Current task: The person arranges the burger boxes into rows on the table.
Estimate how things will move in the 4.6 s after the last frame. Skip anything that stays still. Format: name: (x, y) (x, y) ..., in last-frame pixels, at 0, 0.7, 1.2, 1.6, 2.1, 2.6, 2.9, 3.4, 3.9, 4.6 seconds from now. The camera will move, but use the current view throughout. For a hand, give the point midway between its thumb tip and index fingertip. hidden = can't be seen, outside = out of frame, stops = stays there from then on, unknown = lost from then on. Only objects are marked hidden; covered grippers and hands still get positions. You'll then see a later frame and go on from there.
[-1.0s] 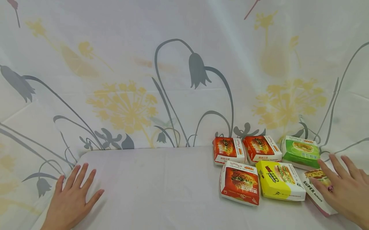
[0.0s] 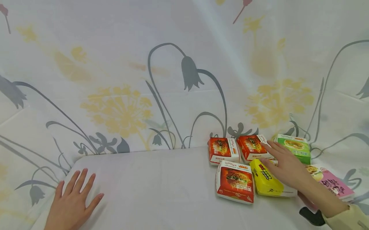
red and white burger box: (223, 151) (223, 151) (223, 151) (223, 151) (222, 151) (216, 151) (213, 152) (202, 154) (191, 158) (173, 163)
left hand: (102, 185) (109, 182) (113, 177) (116, 172) (123, 167) (127, 164) (130, 164) (142, 160) (150, 159) (163, 158)
right hand: (261, 151) (245, 139) (235, 139) (231, 143) (227, 144) (220, 144) (217, 145) (206, 146) (196, 149) (180, 153)

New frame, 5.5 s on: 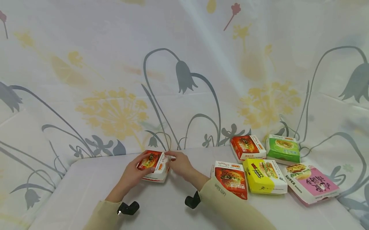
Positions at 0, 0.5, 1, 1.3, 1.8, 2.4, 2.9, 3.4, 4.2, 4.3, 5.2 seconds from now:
left hand: (155, 160) (152, 160) (152, 160) (150, 159) (147, 155) (151, 156) (154, 158) stops
right hand: (167, 159) (165, 159) (164, 161) (164, 163) (164, 166) (161, 160) (161, 160) (162, 160) (181, 145) (190, 147) (228, 167)

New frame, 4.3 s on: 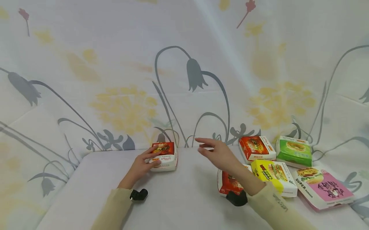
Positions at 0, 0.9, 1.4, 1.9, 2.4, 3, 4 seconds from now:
red and white burger box: (236, 181) (237, 181) (232, 182) (222, 185) (204, 190) (177, 195) (167, 195)
right hand: (198, 145) (236, 167) (233, 171) (223, 174) (204, 179) (178, 183) (168, 182)

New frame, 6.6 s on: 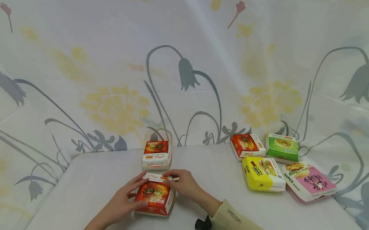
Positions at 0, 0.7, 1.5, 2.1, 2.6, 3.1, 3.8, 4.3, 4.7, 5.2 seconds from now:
red and white burger box: (155, 194) (154, 195) (157, 196) (155, 195) (155, 195) (156, 195) (152, 188) stops
left hand: (152, 188) (154, 189) (150, 186) (145, 188) (146, 188) (147, 183) (150, 177) (156, 186) stops
right hand: (165, 178) (164, 178) (164, 181) (167, 185) (169, 187) (166, 186) (161, 185) (162, 184) (173, 177) (213, 150)

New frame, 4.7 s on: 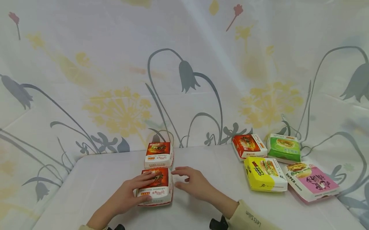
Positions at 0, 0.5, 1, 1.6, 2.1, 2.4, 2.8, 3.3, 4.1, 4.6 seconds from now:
red and white burger box: (250, 146) (250, 146) (250, 146) (250, 146) (249, 147) (247, 147) (237, 149) (225, 152) (210, 154) (202, 155)
left hand: (157, 187) (157, 187) (158, 188) (158, 188) (158, 188) (158, 188) (158, 189) (158, 188) (158, 189) (157, 174)
right hand: (175, 177) (214, 151) (244, 136) (255, 138) (253, 142) (251, 143) (242, 145) (229, 147) (214, 150) (206, 151)

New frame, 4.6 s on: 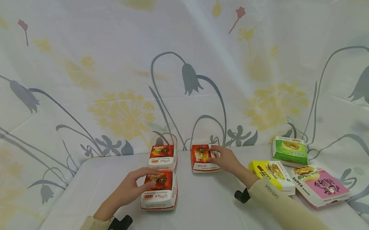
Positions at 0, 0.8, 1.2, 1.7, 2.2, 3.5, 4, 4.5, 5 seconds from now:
left hand: (160, 177) (190, 152) (197, 154) (196, 156) (196, 156) (195, 153) (202, 159) stops

